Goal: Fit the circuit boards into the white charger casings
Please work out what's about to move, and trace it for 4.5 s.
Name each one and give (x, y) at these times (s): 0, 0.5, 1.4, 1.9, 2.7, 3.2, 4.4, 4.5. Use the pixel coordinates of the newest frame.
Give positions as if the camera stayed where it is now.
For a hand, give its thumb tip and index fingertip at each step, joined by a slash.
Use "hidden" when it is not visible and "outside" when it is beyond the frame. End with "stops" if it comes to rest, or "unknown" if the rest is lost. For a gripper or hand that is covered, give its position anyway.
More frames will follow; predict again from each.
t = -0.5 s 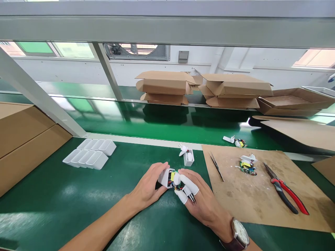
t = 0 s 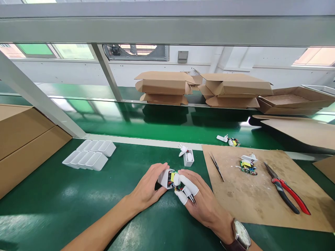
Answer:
circuit board with white plug: (174, 180) (173, 179) (173, 180) (174, 183) (169, 175) (168, 176) (170, 180) (169, 179)
circuit board with white plug: (233, 142) (233, 142) (233, 142) (233, 142) (220, 139) (237, 164) stops
left hand: (166, 183)/(168, 165) (166, 183)/(167, 164) (165, 184)/(167, 166) (169, 190)/(170, 167) (165, 179)/(166, 164) (162, 172)/(157, 152) (165, 184)/(161, 161) (163, 182)/(164, 166)
right hand: (185, 188)/(179, 174) (183, 188)/(179, 173) (184, 189)/(177, 176) (186, 185)/(186, 165) (217, 141)/(218, 134) (189, 181)/(183, 170) (177, 187)/(169, 180) (177, 187)/(169, 177)

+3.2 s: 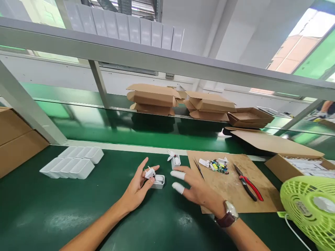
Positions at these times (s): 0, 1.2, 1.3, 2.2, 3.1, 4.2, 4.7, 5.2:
white charger casing: (158, 182) (162, 181) (161, 180) (163, 181) (162, 183) (155, 177) (167, 162) (170, 159)
circuit board with white plug: (158, 180) (162, 180) (161, 179) (162, 180) hidden (158, 176) (167, 161) (170, 157)
left hand: (152, 176)/(147, 157) (155, 188)/(152, 165) (152, 186)/(154, 170) (146, 187)/(148, 173) (161, 190)/(155, 169) (153, 184)/(150, 163) (164, 169)/(161, 153) (156, 173)/(155, 155)
right hand: (177, 183)/(172, 172) (166, 190)/(159, 183) (166, 190)/(159, 180) (164, 193)/(158, 185) (165, 181)/(156, 182) (169, 178)/(163, 172) (175, 171)/(174, 156) (173, 170)/(173, 156)

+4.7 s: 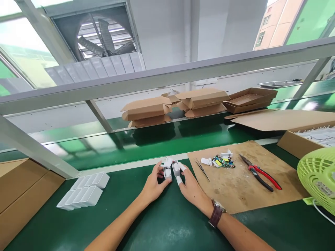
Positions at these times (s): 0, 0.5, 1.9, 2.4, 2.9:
white charger casing: (92, 196) (92, 196) (92, 196) (124, 191) (147, 195)
left hand: (169, 179)/(162, 162) (162, 185)/(157, 167) unknown
right hand: (180, 178)/(175, 162) (178, 177)/(176, 162) (165, 201)/(165, 200) (166, 199)/(166, 200) (164, 201)/(165, 201)

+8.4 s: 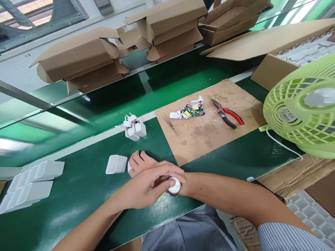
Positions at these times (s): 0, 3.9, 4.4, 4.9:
left hand: (175, 181)/(186, 179) (185, 158)/(186, 156) (121, 151)/(121, 143) (116, 163)/(117, 151)
right hand: (136, 175)/(131, 172) (133, 166)/(134, 158) (134, 169)/(136, 164) (135, 171)/(137, 165)

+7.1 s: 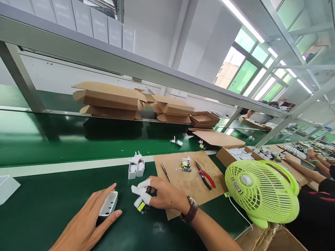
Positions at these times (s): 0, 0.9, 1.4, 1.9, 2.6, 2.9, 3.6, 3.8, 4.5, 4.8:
circuit board with white plug: (142, 204) (138, 206) (138, 206) (138, 206) (140, 202) (140, 210) (135, 208) (133, 206) (128, 204) (128, 205)
white charger casing: (108, 205) hidden hidden hidden (112, 204) (113, 204) (115, 206) (114, 205) (117, 207) (117, 207)
circuit board with white plug: (179, 143) (184, 142) (191, 143) (172, 164) stops
green circuit board with white pad: (202, 146) (202, 146) (195, 143) (185, 165) (188, 172) stops
right hand: (143, 194)/(139, 188) (181, 143)/(183, 140) (189, 143)/(191, 141) (184, 166)/(182, 159) (140, 220)/(136, 201) (150, 212)/(143, 197) (146, 209)/(135, 196) (145, 207)/(133, 194) (142, 210)/(135, 191) (141, 211)/(134, 192)

